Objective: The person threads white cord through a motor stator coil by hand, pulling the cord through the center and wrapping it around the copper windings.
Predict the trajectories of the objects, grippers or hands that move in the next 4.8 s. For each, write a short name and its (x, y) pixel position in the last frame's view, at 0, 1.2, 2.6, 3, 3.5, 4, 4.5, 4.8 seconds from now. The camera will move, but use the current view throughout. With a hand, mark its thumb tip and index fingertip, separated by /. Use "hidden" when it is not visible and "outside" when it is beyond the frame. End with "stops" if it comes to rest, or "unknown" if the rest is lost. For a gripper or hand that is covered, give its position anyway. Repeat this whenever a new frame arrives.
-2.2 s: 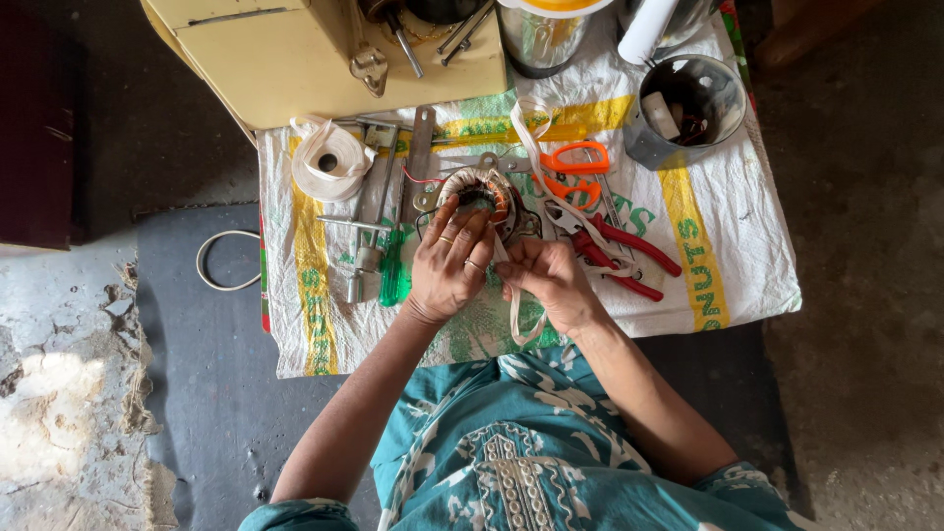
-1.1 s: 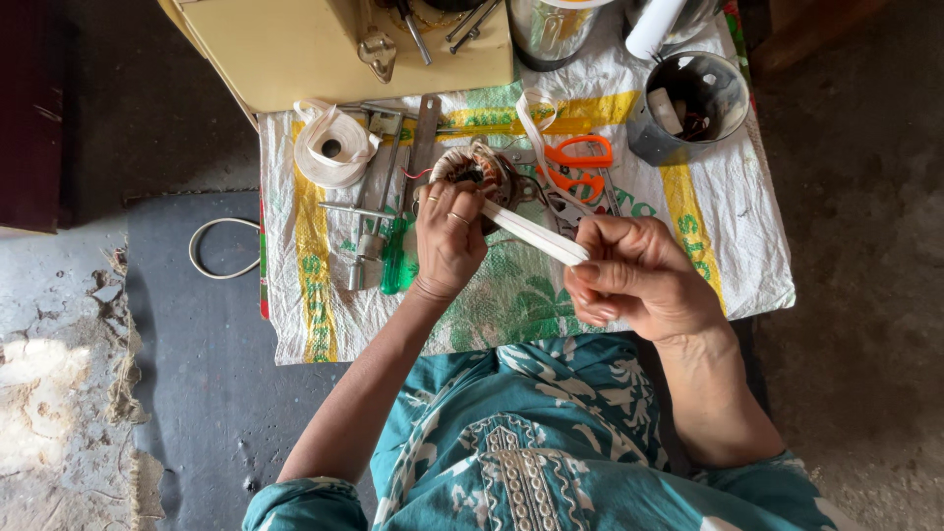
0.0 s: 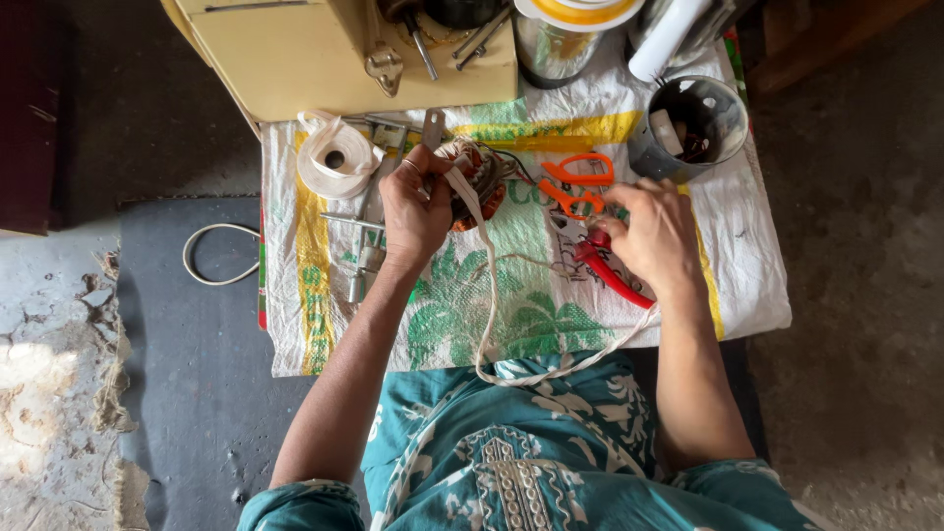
copper-wound motor stator: (468, 181) (498, 211) stops
left hand: (435, 181)/(444, 172) (479, 198)/(476, 198) (477, 226)/(482, 218) (474, 229)/(481, 220) (471, 226)/(478, 217) (474, 228)/(479, 222) stops
right hand: (606, 220)/(606, 199) (598, 210)/(606, 210) (539, 244)/(531, 237) (537, 240)/(530, 234) (553, 255)/(553, 247) (519, 235)/(528, 225) (514, 239)/(526, 232) (511, 241)/(524, 233)

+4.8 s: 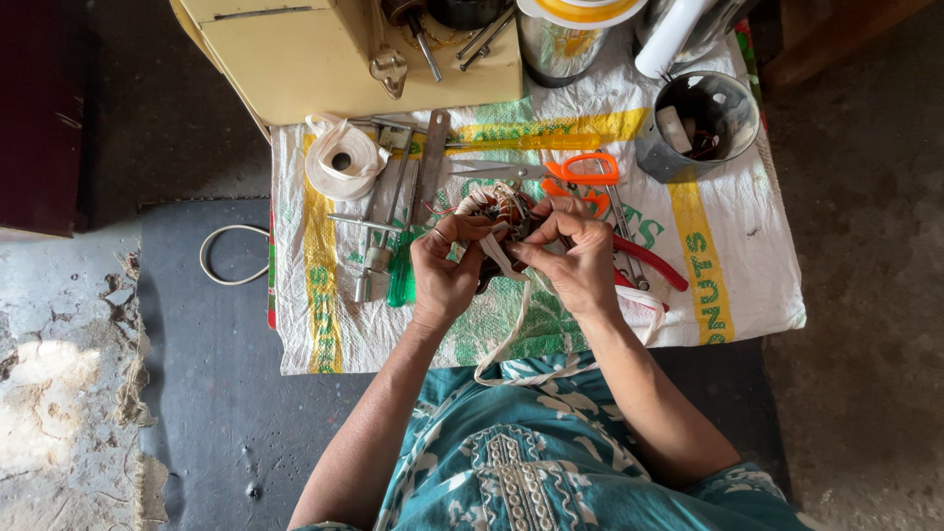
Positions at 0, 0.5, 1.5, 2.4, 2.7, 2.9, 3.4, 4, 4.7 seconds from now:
right hand: (516, 253)/(529, 245) (523, 249)/(532, 246) (524, 237)/(529, 222) (519, 259)/(517, 235) (519, 258)/(512, 235) (520, 257)/(507, 237) (523, 240)/(511, 234) (523, 239)/(533, 235) (525, 247)/(531, 236)

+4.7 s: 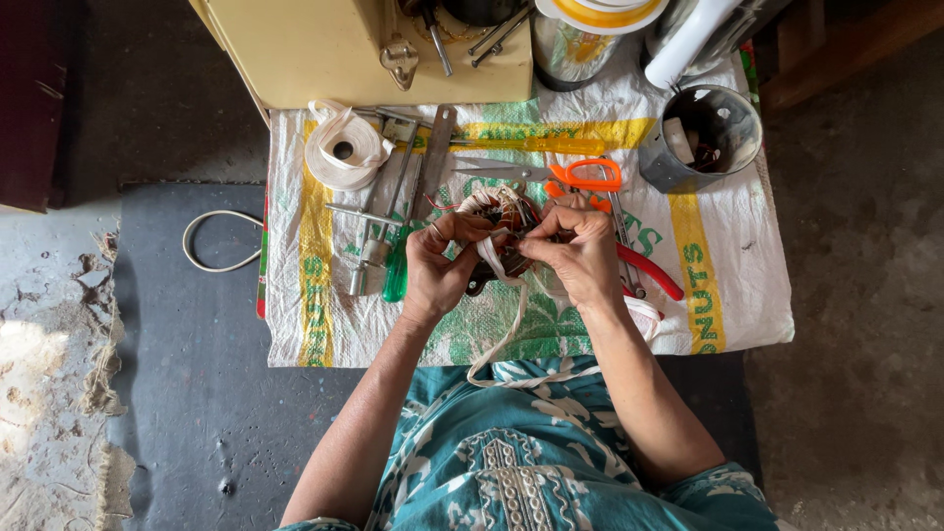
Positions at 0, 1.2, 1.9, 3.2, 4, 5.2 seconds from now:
long flat white cord: (493, 353) (494, 353) (494, 355) (497, 351) (485, 370) (484, 366)
left hand: (479, 244)/(483, 238) (480, 244)/(483, 240) (484, 243)/(481, 241) (492, 241)/(481, 241) (486, 227)/(476, 222) (479, 222)/(475, 212)
right hand: (523, 250)/(531, 240) (520, 252)/(529, 241) (516, 253)/(528, 241) (520, 242)/(529, 239) (492, 304)/(521, 243) (489, 297)/(514, 233)

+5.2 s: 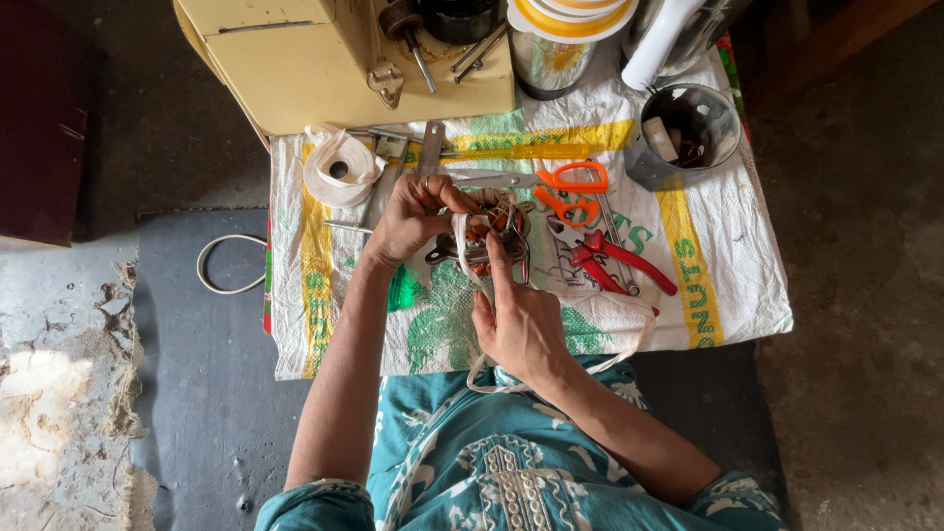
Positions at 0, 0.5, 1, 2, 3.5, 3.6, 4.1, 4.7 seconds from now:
right hand: (478, 296)/(497, 232) (486, 291)/(501, 231) (488, 284)/(494, 235) (485, 282)/(496, 234) (503, 273)/(507, 237) (532, 242)/(520, 226) (524, 217)/(508, 224) (516, 229)/(522, 203)

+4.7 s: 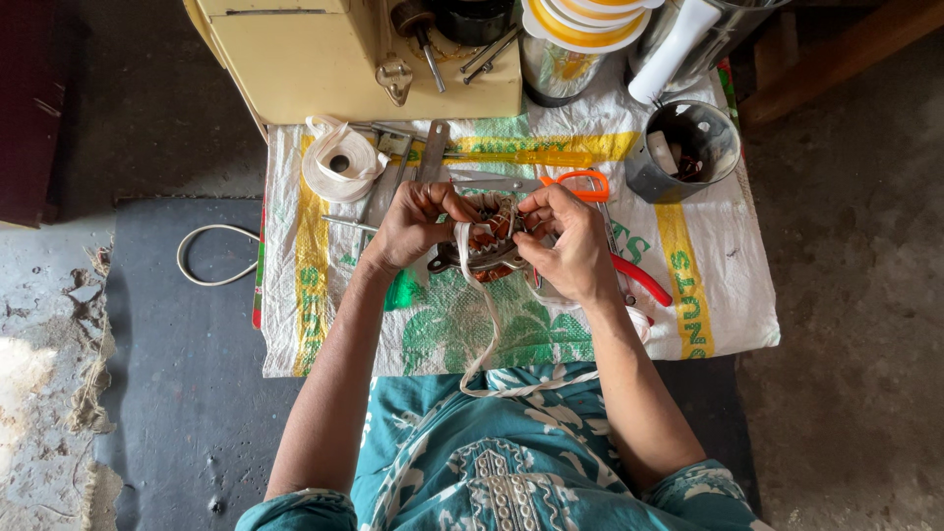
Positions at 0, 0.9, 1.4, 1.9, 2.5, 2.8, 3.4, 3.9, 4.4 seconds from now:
right hand: (519, 237)/(526, 211) (514, 235)/(513, 225) (518, 234)/(516, 225) (505, 241)/(488, 231) (508, 233)/(495, 233) (512, 233)/(497, 236) (509, 267)/(498, 243) (512, 266)/(498, 244) (518, 266)/(505, 248)

